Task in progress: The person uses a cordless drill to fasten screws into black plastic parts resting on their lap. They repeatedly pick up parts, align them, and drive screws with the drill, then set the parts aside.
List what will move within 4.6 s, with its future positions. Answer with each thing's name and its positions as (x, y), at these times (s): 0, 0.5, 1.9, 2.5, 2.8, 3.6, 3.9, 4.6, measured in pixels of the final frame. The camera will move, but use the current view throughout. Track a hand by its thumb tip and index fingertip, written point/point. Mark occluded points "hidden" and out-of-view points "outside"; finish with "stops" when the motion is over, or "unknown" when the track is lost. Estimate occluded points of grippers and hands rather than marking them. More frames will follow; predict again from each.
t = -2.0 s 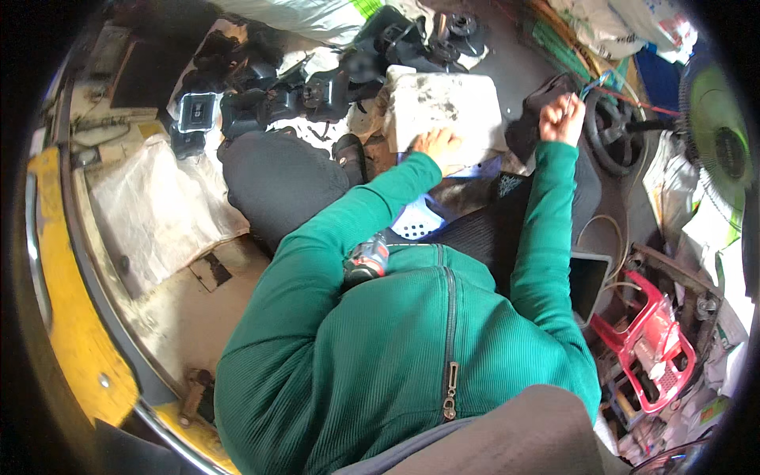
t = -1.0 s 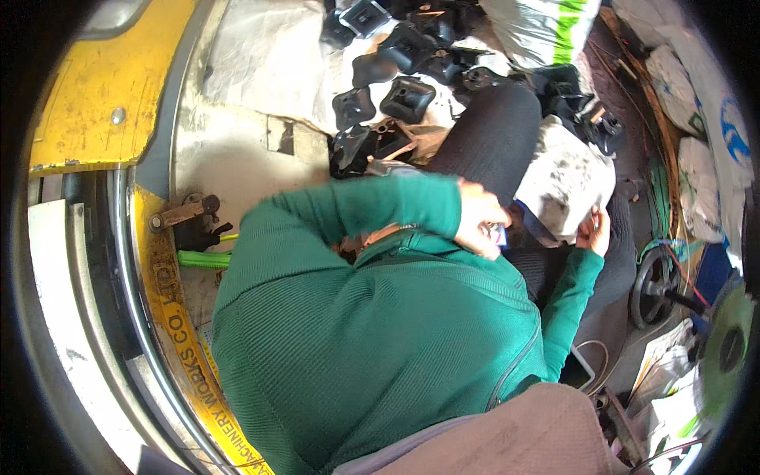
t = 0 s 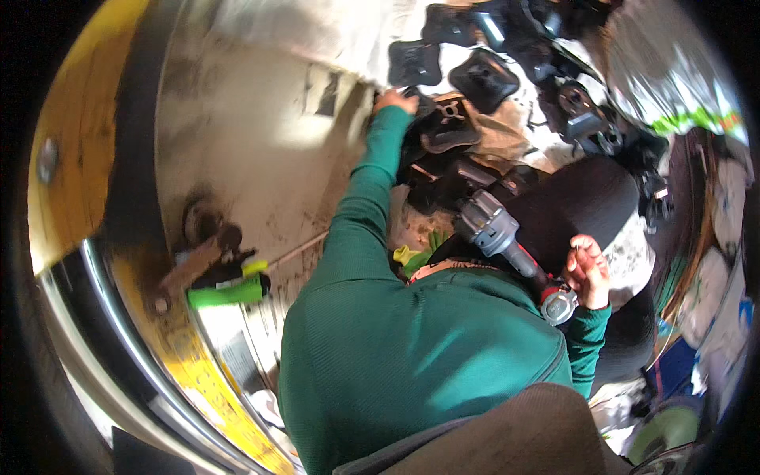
black square plastic horn: (413, 107) (403, 109) (613, 287) (608, 282) (612, 278) (624, 277) (616, 277) (612, 278)
black round flange with holes: hidden hidden hidden hidden hidden outside (636, 315) (618, 278)
white woven sack with green stripe: hidden hidden outside (414, 426) (414, 431) (495, 470) stops
left hand: (415, 100)/(399, 89) (396, 109)/(382, 102) (627, 296)/(629, 295) (636, 285)/(636, 282) (636, 283)/(635, 279) (663, 253)/(662, 247) (604, 260)/(624, 251) (609, 261)/(625, 246)
right hand: (582, 249)/(574, 238) (617, 286)/(617, 278) (569, 474)/(581, 471) (478, 409)/(476, 407) (419, 442)/(415, 442) outside (610, 319)/(626, 317) (617, 295)/(622, 290)

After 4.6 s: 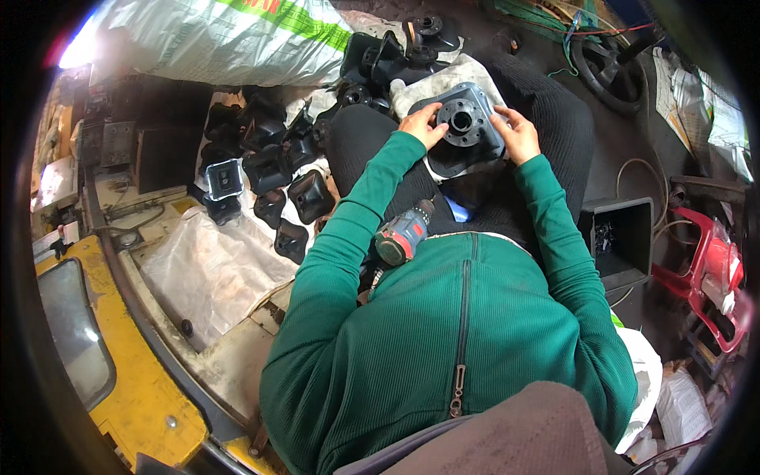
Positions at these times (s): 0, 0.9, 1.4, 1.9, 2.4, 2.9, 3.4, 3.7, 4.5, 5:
blue and red cordless drill: (399, 237) (384, 172) (409, 163) (421, 181) (397, 127) (413, 116) (419, 106) (417, 107) (402, 111) (409, 98)
black round flange with holes: (461, 121) (460, 117) (460, 117) (460, 117) (454, 125) (450, 132) stops
left hand: (447, 128)/(438, 103) (401, 209)/(392, 170) (422, 193)/(419, 148) (416, 200)/(422, 150) (402, 159)/(397, 128) (413, 150)/(409, 117) (417, 140)/(410, 109) (412, 144)/(407, 111) (399, 148)/(400, 114) (405, 133)/(402, 100)
right hand: (487, 119)/(489, 108) (493, 125)/(479, 115) (486, 123)/(471, 119) (475, 126)/(459, 124) (484, 110)/(481, 115) (466, 122)/(470, 129) (461, 121)/(462, 125) stops

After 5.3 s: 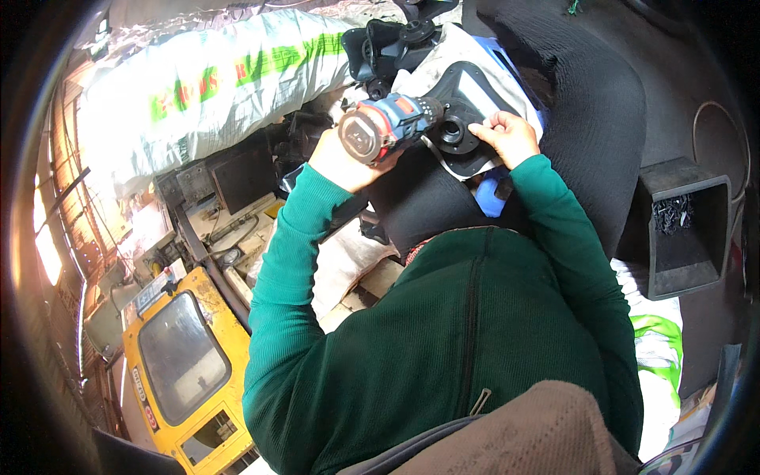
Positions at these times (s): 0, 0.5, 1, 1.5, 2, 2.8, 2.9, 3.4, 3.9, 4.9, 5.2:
blue and red cordless drill: (384, 127) (388, 115) (396, 109) (400, 105) (407, 118) (408, 98) (413, 98) (377, 120) (395, 236) (396, 208) (390, 187)
black square plastic horn: (463, 114) (462, 115) (466, 115) (466, 114) (469, 114) (472, 124) (474, 125) (473, 105) (458, 119) stops
black round flange with holes: (452, 131) (453, 129) (457, 128) (458, 129) (462, 133) (466, 123) (468, 124) (465, 106) (453, 125) stops
left hand: (393, 160)/(382, 123) (404, 152)/(392, 113) (404, 143)/(400, 114) (406, 140)/(403, 113) (410, 149)/(406, 119) (421, 137)/(413, 126) (423, 138)/(412, 120) (403, 162)/(387, 136) (412, 263)/(390, 218) (395, 238)/(388, 206) (399, 217)/(386, 186)
right hand: (471, 130)/(484, 133) (473, 129)/(488, 133) (474, 129)/(491, 134) (476, 130)/(491, 138) (477, 133)/(491, 139) (482, 126)/(498, 131) (484, 128)/(499, 133) (490, 109)/(500, 109) (501, 144)/(485, 137) (490, 147)/(484, 156) (479, 136)/(484, 145)

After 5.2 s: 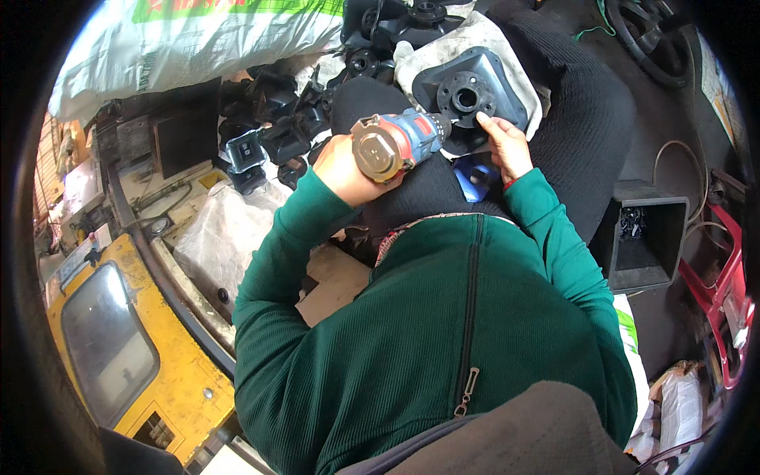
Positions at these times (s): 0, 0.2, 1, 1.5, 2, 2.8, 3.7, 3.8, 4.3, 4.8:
blue and red cordless drill: (395, 142) (409, 138) (419, 125) (421, 163) (424, 166) (397, 152) (386, 141) (393, 134) (433, 108) (450, 122)
left hand: (399, 177)/(390, 141) (411, 167)/(397, 139) (421, 157)/(416, 131) (428, 207)/(428, 159) (428, 212)/(431, 169) (408, 204)/(406, 152) (401, 186)/(393, 143) (405, 177)/(403, 134) (430, 144)/(430, 109) (437, 150)/(453, 104)
right hand: (482, 117)/(481, 127) (476, 116)/(479, 129) (471, 120)/(480, 135) (522, 130)/(496, 117) (519, 128)/(489, 117) (502, 137)/(496, 132) (497, 127)/(487, 125) (497, 125)/(487, 124) (479, 120)/(478, 122) (474, 125)/(473, 133)

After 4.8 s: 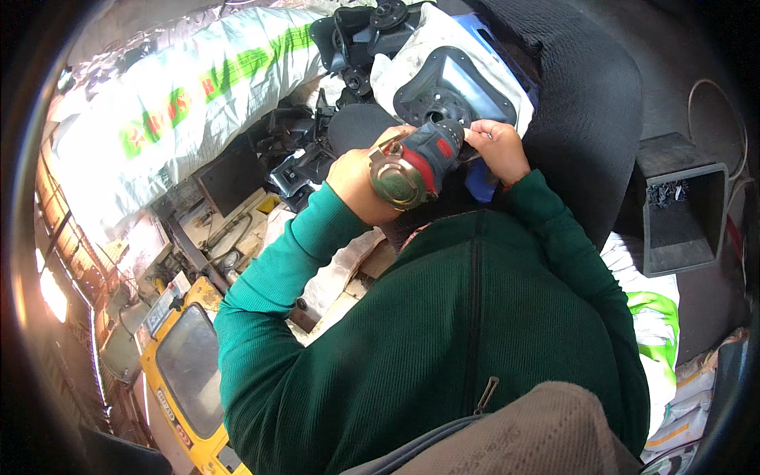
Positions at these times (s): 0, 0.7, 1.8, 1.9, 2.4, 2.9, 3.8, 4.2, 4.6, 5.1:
blue and red cordless drill: (416, 164) (391, 177) (381, 197) (378, 197) (345, 159) (366, 140) (394, 150) (425, 239) stops
black square plastic horn: (451, 95) (447, 110) (447, 110) (447, 110) (446, 107) (442, 103) (443, 106) (443, 69) (362, 27) (382, 12)
black round flange with holes: (439, 114) (435, 124) (435, 124) (435, 124) (446, 109) (443, 114) (451, 112) (455, 47) (359, 4) outside
left hand: (410, 195)/(414, 145) (405, 222)/(399, 193) (390, 258)/(388, 233) (387, 256)/(383, 233) (361, 203)/(338, 168) (370, 180)/(356, 150) (390, 196)/(376, 160) (426, 267)/(415, 225) (363, 167)/(358, 161) (326, 122)/(324, 121)
right hand: (462, 133)/(466, 139) (491, 133)/(478, 123) (472, 202)/(442, 159) (470, 195)/(441, 155) (470, 89)/(478, 89) (436, 91)/(467, 97) (441, 87)/(475, 94) (434, 39)/(443, 44) (341, 16)/(356, 18) (400, 27)/(395, 20)

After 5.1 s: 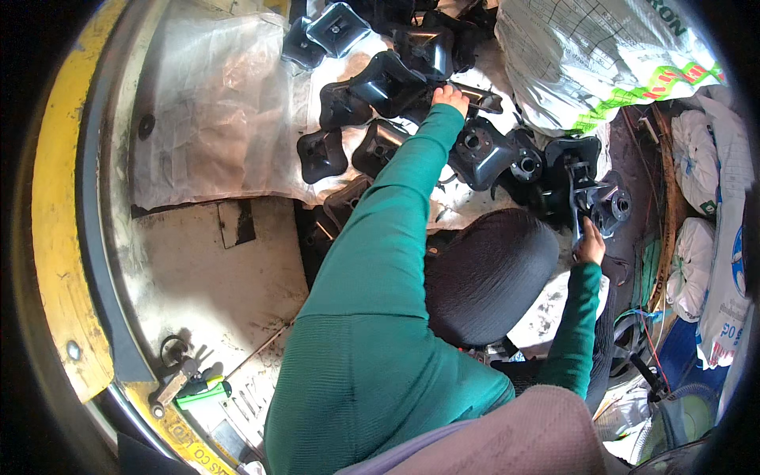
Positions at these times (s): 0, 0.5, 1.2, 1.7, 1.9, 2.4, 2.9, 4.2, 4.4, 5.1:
blue and red cordless drill: (418, 334) (418, 334) (418, 334) (418, 334) (418, 334) (418, 334) (418, 334) (418, 334) (418, 334) (451, 322)
black square plastic horn: (379, 147) (379, 147) (409, 208) (380, 220) (356, 168) (493, 401) (567, 335) (558, 299) stops
blue stool covered with white cloth: (549, 311) (549, 311) (549, 311) (549, 311) (549, 311) (551, 277) (548, 306) (543, 311) stops
left hand: (462, 104)/(461, 98) (391, 68)/(379, 64) (410, 204)/(408, 195) (386, 197)/(378, 188) (333, 151)/(338, 144) (480, 385)/(477, 363) (576, 334)/(582, 314) (521, 237)/(522, 231) (541, 326)/(543, 323) (418, 354)/(452, 340)
right hand: (582, 229)/(585, 220) (596, 340)/(593, 331) (593, 365)/(595, 350) (577, 375)/(578, 358) (570, 373)/(570, 357) (507, 301)/(515, 297) (501, 329)/(508, 322) outside outside outside

